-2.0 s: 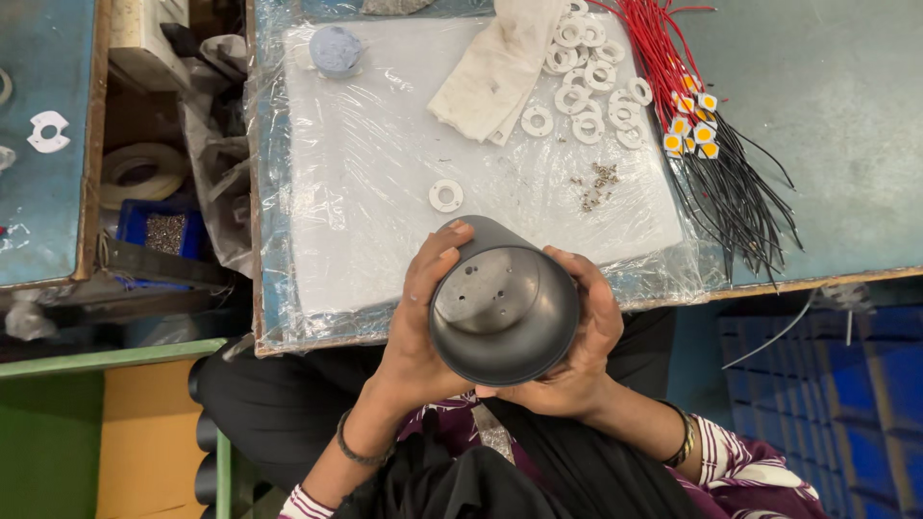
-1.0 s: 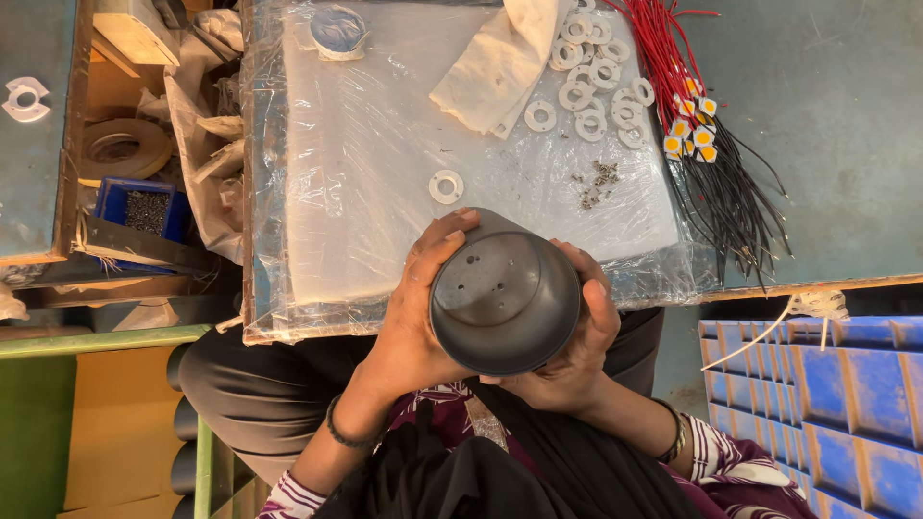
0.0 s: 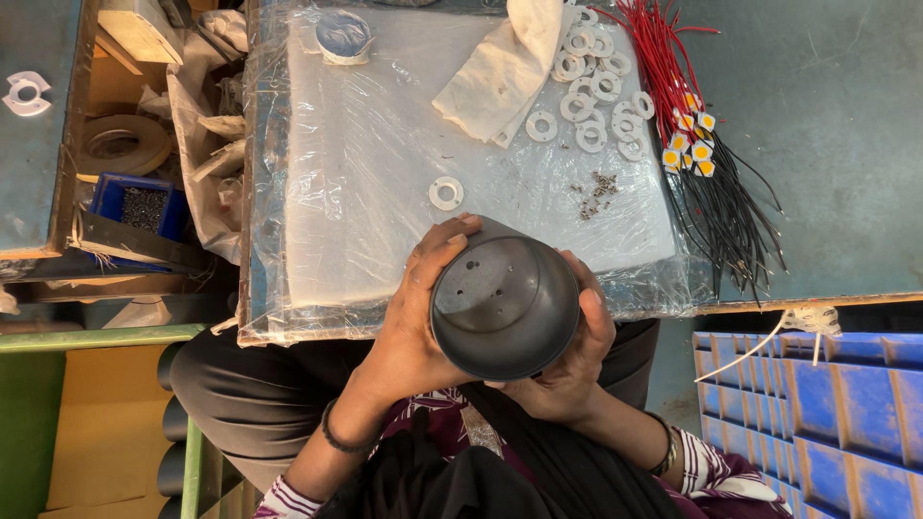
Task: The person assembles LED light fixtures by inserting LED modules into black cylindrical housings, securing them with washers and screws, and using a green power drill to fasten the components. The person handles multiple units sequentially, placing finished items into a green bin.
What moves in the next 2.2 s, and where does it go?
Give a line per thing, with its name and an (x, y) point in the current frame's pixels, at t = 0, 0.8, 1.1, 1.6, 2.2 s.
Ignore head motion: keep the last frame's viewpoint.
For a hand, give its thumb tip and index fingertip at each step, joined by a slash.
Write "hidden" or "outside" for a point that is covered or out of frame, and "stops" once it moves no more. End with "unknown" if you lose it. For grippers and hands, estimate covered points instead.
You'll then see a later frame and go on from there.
black cylindrical housing: (502, 300) (340, 208) (340, 237) (359, 237) (536, 329)
left hand: (513, 360)/(464, 240) (241, 202)/(292, 156) (278, 205)/(343, 174) (266, 217)/(327, 174) (543, 391)/(504, 322)
right hand: (484, 378)/(593, 294) (534, 318)/(621, 250) (524, 302)/(581, 238) (519, 314)/(562, 252) (530, 339)/(560, 256)

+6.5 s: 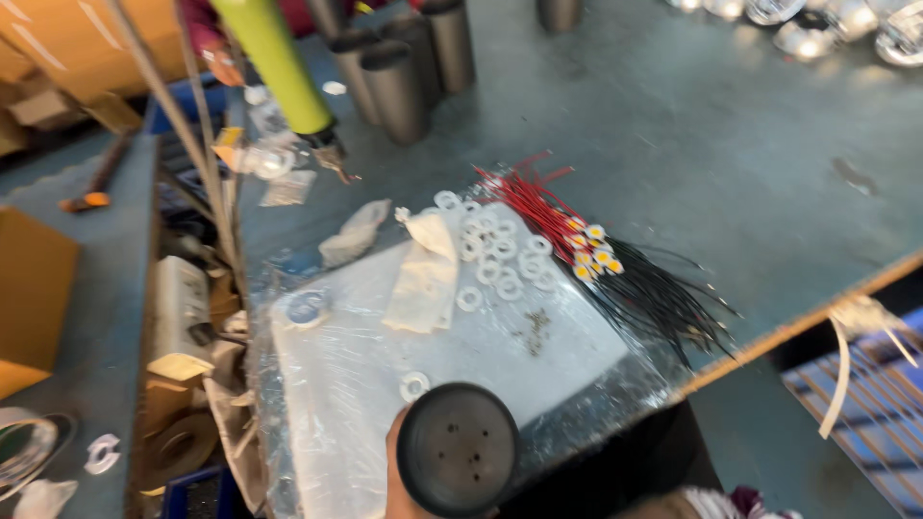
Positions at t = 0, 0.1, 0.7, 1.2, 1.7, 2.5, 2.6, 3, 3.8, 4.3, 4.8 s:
black cylindrical housing: (457, 448) (443, 438) (430, 422) stops
LED chip with red and black wires: hidden hidden (603, 267) (432, 311) (452, 321) (427, 299) (416, 295) (357, 289) (245, 291) (264, 281) (266, 280)
white plastic holder ring: hidden hidden hidden hidden (466, 290) (425, 295) (415, 292) (355, 287) (245, 291) (264, 281) (266, 280)
left hand: (461, 484)/(435, 411) (444, 474)/(427, 407) (431, 304)/(427, 311) (430, 315)/(424, 306) (448, 326)/(446, 320) (418, 302)/(416, 309) (407, 301)/(408, 306) (347, 297)/(350, 301) (247, 300)/(256, 302) (266, 290)/(274, 291) (267, 289)/(275, 291)

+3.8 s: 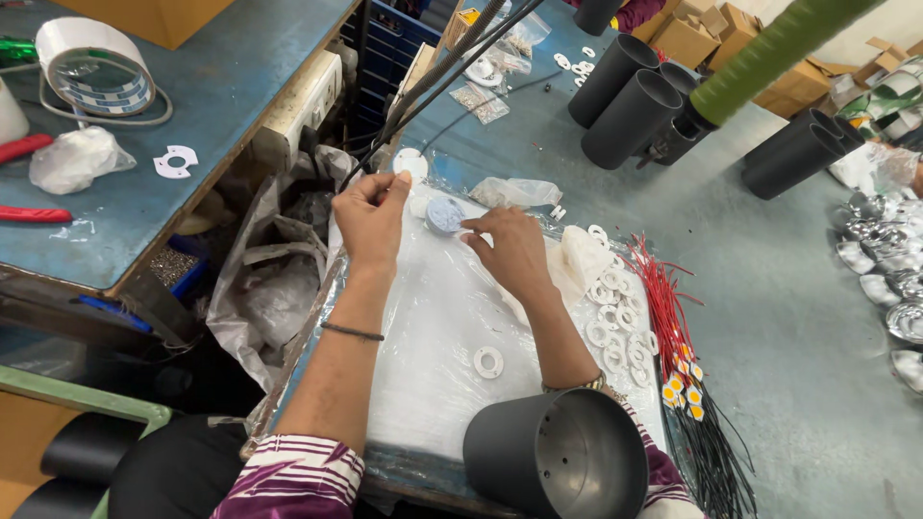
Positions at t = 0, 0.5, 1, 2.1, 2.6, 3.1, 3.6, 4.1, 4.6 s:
LED chip with red and black wires: (410, 166) (432, 173) (435, 175) (417, 171) (416, 182) (443, 198) (448, 198) (447, 200) (442, 204)
white plastic holder ring: (410, 166) (432, 173) (435, 175) (417, 171) (416, 182) (443, 198) (448, 198) (447, 200) (442, 204)
small paste applicator stick: (464, 231) (459, 213) (460, 219) (456, 230) (471, 204) (463, 197) stops
left hand: (406, 174)/(405, 181) (429, 182)/(428, 187) (432, 183)/(430, 188) (413, 178)/(416, 188) (415, 185)/(417, 195) (435, 205)/(437, 210) (439, 204)/(440, 209) (440, 205)/(438, 208) (434, 208)/(432, 210)
right hand: (462, 237)/(463, 225) (466, 209)/(473, 211) (464, 218)/(469, 222) (460, 230)/(461, 236) (482, 207)/(477, 206) (482, 207)/(477, 201) (471, 213)/(469, 203) stops

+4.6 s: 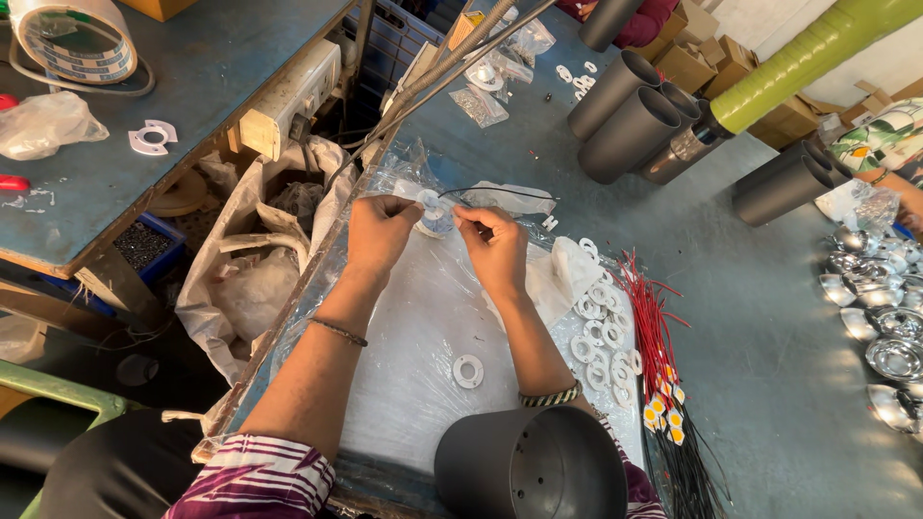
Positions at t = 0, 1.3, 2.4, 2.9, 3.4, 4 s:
left hand: (420, 208)/(417, 211) (412, 213)/(411, 215) (411, 218)/(409, 219) (407, 213)/(401, 217) (408, 217)/(403, 220) (402, 209)/(396, 211)
right hand: (457, 218)/(457, 207) (459, 213)/(460, 206) (454, 223)/(448, 212) (451, 229)/(444, 223) (454, 222)/(449, 211) (456, 220)/(459, 213)

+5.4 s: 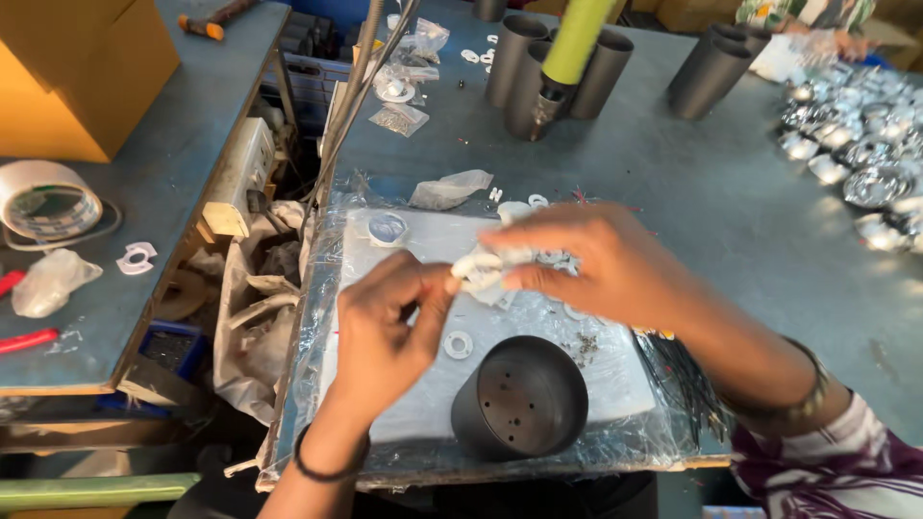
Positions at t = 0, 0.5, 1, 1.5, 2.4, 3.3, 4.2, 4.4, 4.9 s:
LED chip with red and black wires: (477, 272) (526, 331) (545, 424) (525, 411) (525, 424) (523, 436) (525, 434) (523, 435) (513, 443)
white plastic holder ring: (477, 270) (525, 328) (545, 425) (527, 418) (525, 425) (523, 439) (529, 434) (526, 436) (517, 444)
left hand: (446, 281)/(448, 276) (507, 337)/(505, 324) (499, 447)/(521, 425) outside/(440, 441) (499, 503)/(493, 479) outside/(446, 480) (487, 481)/(464, 471) (481, 476)/(454, 472) (468, 479)/(441, 479)
right hand: (513, 281)/(493, 232) (558, 338)/(532, 323) (602, 410)/(562, 425) (580, 508)/(573, 415) (588, 466)/(587, 443) (585, 459)/(585, 451) (704, 433)/(643, 352) unknown

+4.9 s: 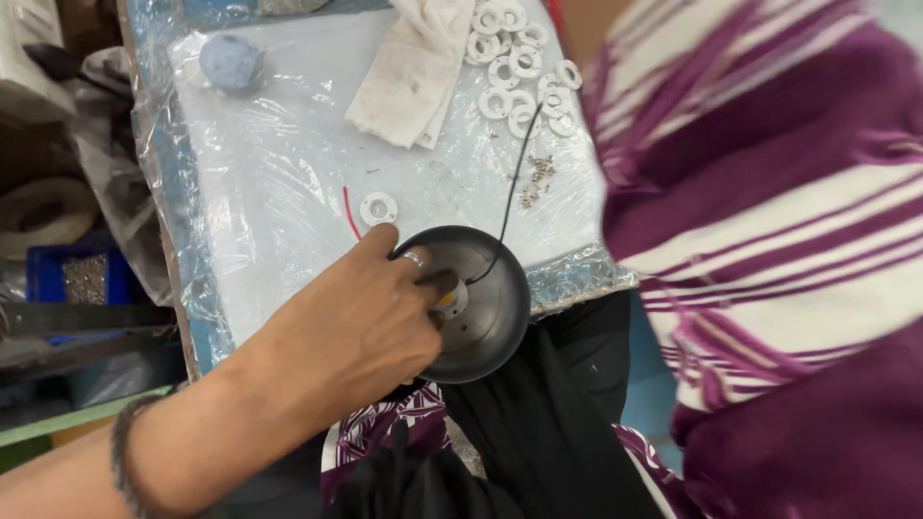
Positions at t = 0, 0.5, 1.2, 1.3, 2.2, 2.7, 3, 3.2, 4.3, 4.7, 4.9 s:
green electric screwdriver: hidden outside (617, 5) (619, 6) (648, 11) outside (868, 176) (842, 248) (694, 248) (661, 260) (650, 264)
small metal screw: hidden hidden hidden hidden hidden (561, 209) (606, 245) (553, 304) hidden hidden hidden
left hand: (401, 346)/(373, 352) (407, 341)/(386, 343) (404, 355)/(389, 343) (403, 358)/(384, 345) (403, 359)/(369, 353) (410, 343)/(391, 349) (423, 338)/(394, 350) (424, 335)/(396, 346) (425, 351)/(404, 344) stops

